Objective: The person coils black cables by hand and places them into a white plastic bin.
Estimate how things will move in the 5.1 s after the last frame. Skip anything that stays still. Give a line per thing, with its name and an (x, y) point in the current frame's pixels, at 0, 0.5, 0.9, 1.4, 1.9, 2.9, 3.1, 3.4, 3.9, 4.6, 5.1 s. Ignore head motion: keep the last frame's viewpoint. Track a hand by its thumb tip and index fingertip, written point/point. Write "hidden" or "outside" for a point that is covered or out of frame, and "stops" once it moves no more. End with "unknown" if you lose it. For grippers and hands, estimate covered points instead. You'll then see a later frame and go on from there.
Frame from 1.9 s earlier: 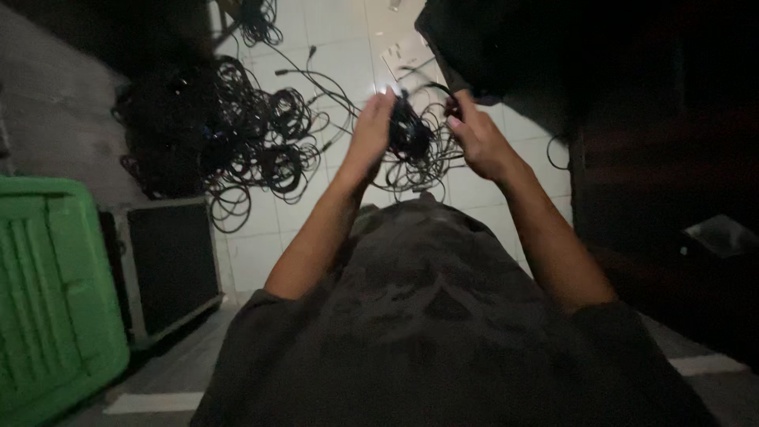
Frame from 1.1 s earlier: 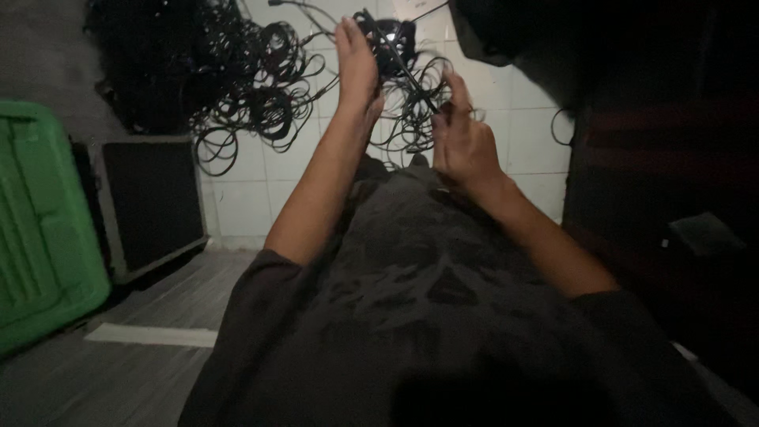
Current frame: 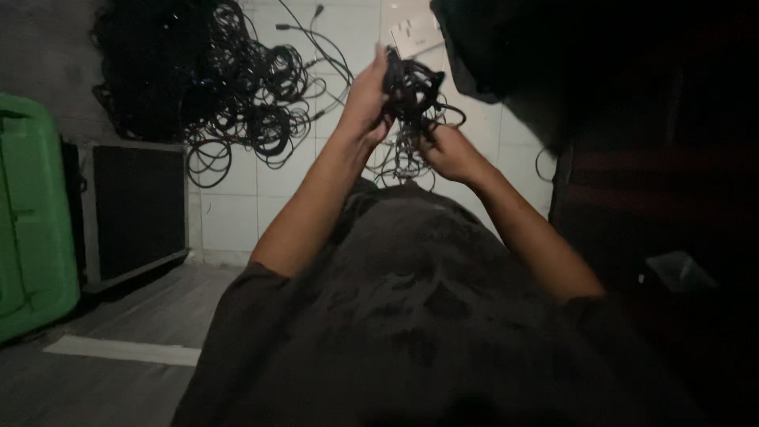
coiled black cable: (413, 90) (414, 154) (421, 145) (392, 82) (415, 102) (370, 63) (346, 51) (320, 59) (306, 38) outside outside
left hand: (378, 46)/(406, 57) (425, 111)/(430, 126) (418, 114)/(416, 123) (379, 59)/(391, 61) (410, 56)/(402, 61) (338, 25)/(355, 45) (323, 14)/(343, 22) (320, 4)/(327, 29) outside outside outside
right hand: (419, 139)/(414, 137) (431, 122)/(433, 108) (456, 91)/(461, 109) (407, 163)/(411, 169) (449, 108)/(449, 103) (395, 118)/(388, 137) (357, 124)/(359, 131) (364, 22)/(377, 40) (350, 41)/(339, 35) (352, 69)/(346, 72) outside

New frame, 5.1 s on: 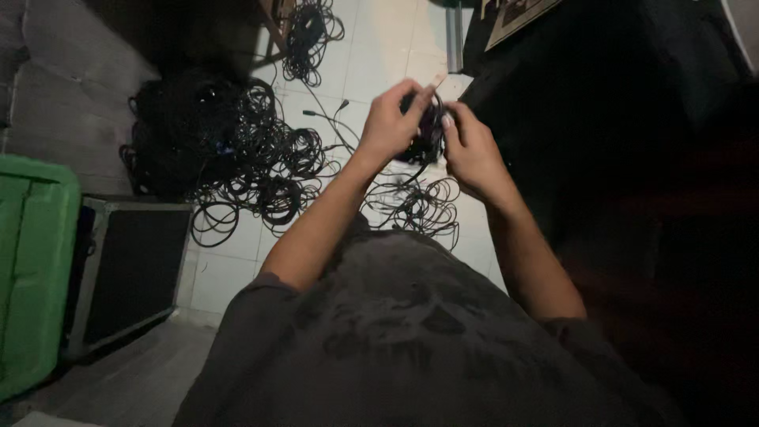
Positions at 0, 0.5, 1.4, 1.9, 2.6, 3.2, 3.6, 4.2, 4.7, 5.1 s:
coiled black cable: (422, 128) (352, 63) outside outside outside outside outside outside outside outside
left hand: (426, 91)/(423, 99) (329, 15)/(340, 33) outside outside outside outside outside outside outside outside
right hand: (444, 119)/(440, 105) (330, 80)/(349, 8) outside outside outside outside outside outside outside outside

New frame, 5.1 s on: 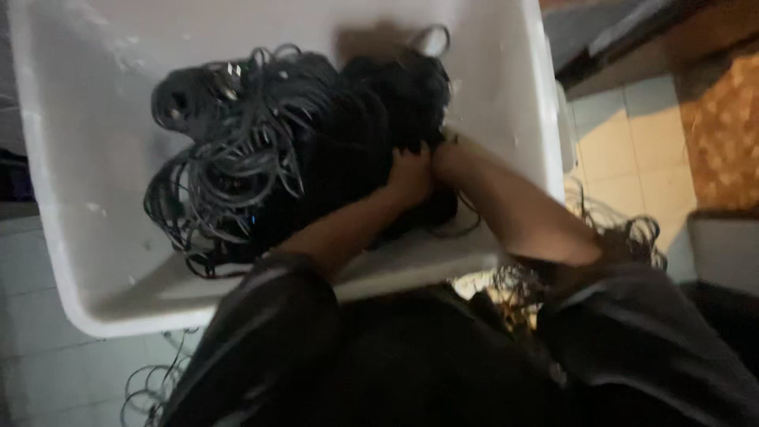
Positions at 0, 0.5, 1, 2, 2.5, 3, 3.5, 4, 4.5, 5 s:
left hand: (432, 179)/(426, 146) (434, 176)/(427, 141) (400, 144)/(394, 128) outside outside outside outside outside outside outside
right hand: (420, 170)/(430, 167) (425, 163)/(433, 161) (394, 131)/(402, 118) outside outside outside outside outside outside outside

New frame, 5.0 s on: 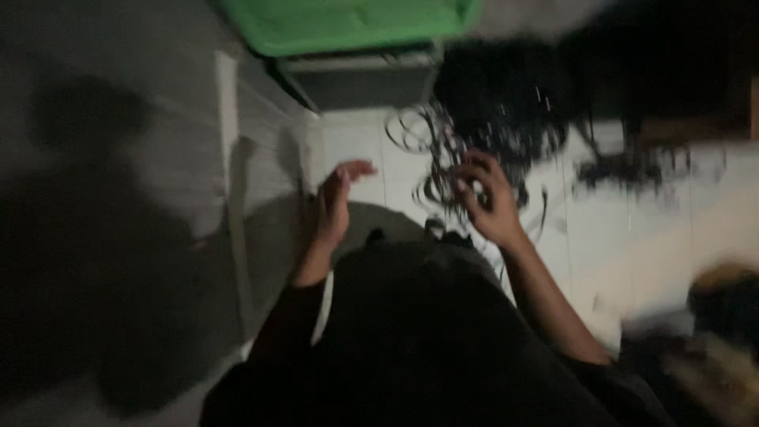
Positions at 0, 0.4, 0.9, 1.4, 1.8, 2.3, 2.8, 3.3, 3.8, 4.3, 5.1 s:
left hand: (343, 172)/(364, 164) (430, 175)/(453, 175) (525, 271)/(557, 269) (511, 345)/(527, 340) (488, 394)/(493, 397) outside (536, 423)/(534, 422) (550, 412)/(550, 412) (528, 379)/(529, 379) (489, 345)/(483, 346) (462, 314)/(456, 310)
right hand: (456, 184)/(451, 170) (514, 253)/(533, 234) (547, 368)/(565, 360) (484, 423)/outside outside outside outside outside outside/(519, 425) (466, 389)/(467, 381) (454, 330)/(450, 326)

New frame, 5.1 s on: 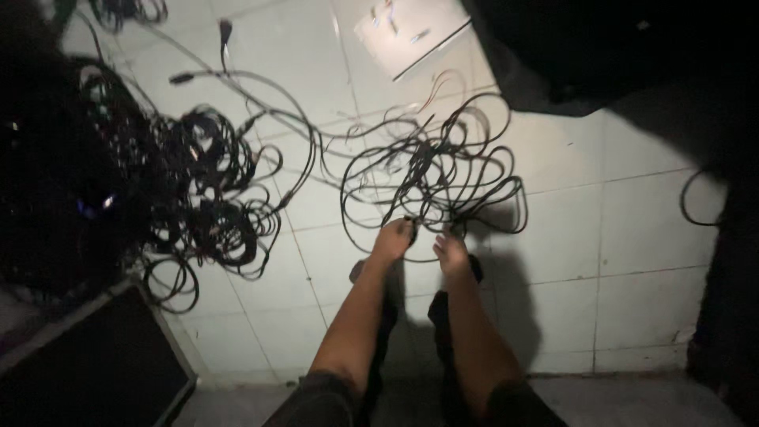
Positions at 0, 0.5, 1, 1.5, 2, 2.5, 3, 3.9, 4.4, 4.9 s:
loose black cable: (429, 176) (425, 184) (419, 261) outside hidden outside outside outside outside hidden
left hand: (411, 221)/(409, 222) (422, 238)/(422, 240) (409, 364)/(417, 369) outside unknown
right hand: (445, 226)/(443, 223) (433, 249)/(426, 250) (456, 388)/(441, 410) outside unknown

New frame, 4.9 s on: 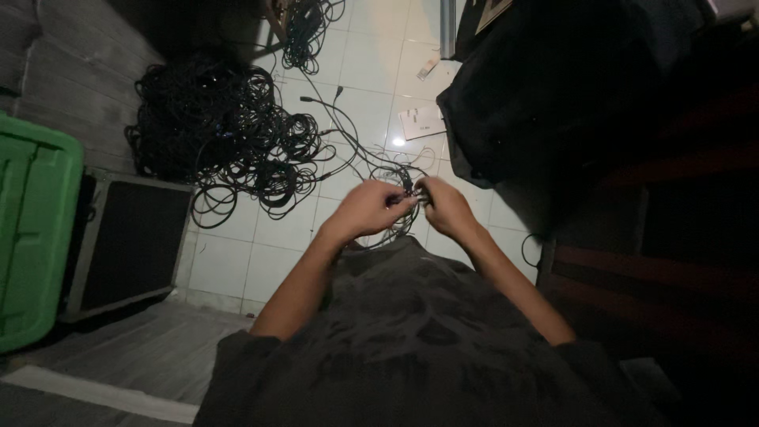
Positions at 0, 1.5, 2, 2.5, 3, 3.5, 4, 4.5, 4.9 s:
loose black cable: (401, 199) (409, 205) (401, 211) (405, 196) (412, 203) (412, 206) (404, 214) (400, 209) (386, 202)
left hand: (413, 202)/(400, 211) (399, 195)/(398, 185) (415, 198)/(411, 177) (371, 200)/(370, 192) (391, 179)/(399, 174) (407, 195)/(410, 170) (404, 212)/(411, 192) (400, 222)/(406, 207) (380, 210)/(382, 197)
right hand: (428, 201)/(418, 185) (436, 188)/(436, 194) (418, 198)/(417, 201) (447, 187)/(434, 197) (435, 207)/(438, 207) (419, 206)/(416, 202) (418, 222)/(417, 220) (412, 222)/(406, 211) (401, 210)/(401, 208)

